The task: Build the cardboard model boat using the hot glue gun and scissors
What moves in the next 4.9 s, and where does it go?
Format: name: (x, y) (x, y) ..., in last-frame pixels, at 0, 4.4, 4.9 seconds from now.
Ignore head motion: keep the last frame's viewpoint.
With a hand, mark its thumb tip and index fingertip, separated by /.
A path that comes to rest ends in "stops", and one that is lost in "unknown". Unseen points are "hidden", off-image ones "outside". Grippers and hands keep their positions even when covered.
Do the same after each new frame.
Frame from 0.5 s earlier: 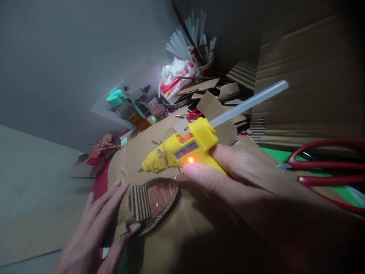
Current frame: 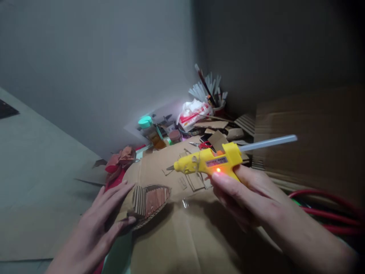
cardboard model boat: (147, 203) (151, 159) (149, 161)
left hand: (126, 214)/(130, 185) (151, 164)/(146, 156) unknown

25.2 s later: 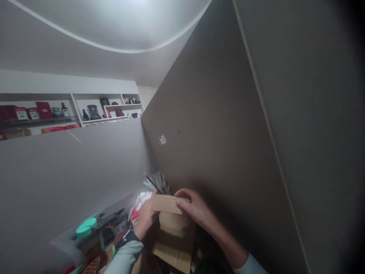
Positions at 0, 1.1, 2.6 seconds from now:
narrow cardboard strip: (167, 204) outside outside
right hand: (172, 198)/(174, 199) outside unknown

